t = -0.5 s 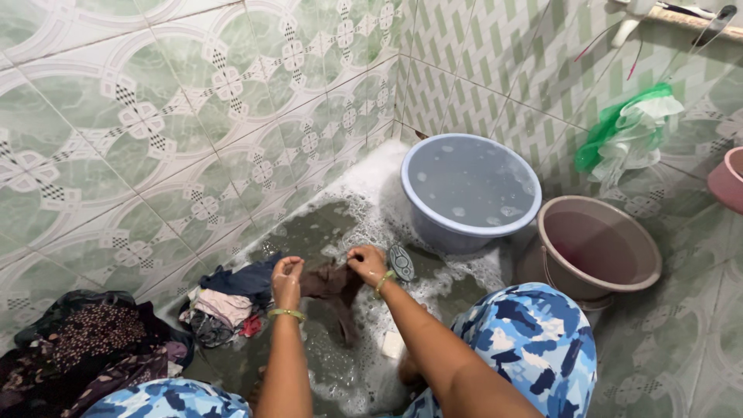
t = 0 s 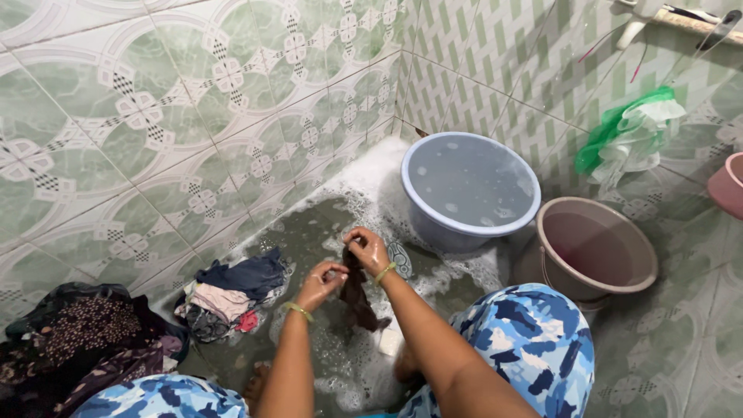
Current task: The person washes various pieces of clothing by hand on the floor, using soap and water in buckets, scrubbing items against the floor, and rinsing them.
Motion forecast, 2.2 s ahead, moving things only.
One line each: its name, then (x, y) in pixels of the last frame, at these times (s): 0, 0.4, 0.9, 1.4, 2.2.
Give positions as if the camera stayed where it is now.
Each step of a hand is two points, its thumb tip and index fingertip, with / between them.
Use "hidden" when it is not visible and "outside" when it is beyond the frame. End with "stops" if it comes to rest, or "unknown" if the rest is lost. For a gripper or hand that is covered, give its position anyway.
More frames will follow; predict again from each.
small brown cloth: (358, 288) (342, 267) (336, 288) (336, 267) (450, 185)
left hand: (345, 278)/(343, 269) (342, 279)/(336, 274) (315, 255)/(317, 254) (316, 248)/(319, 240) (307, 262)/(309, 260)
right hand: (348, 244)/(346, 240) (344, 241)/(346, 237) (342, 253)/(344, 256) (359, 253)/(333, 258) (472, 176)/(482, 156)

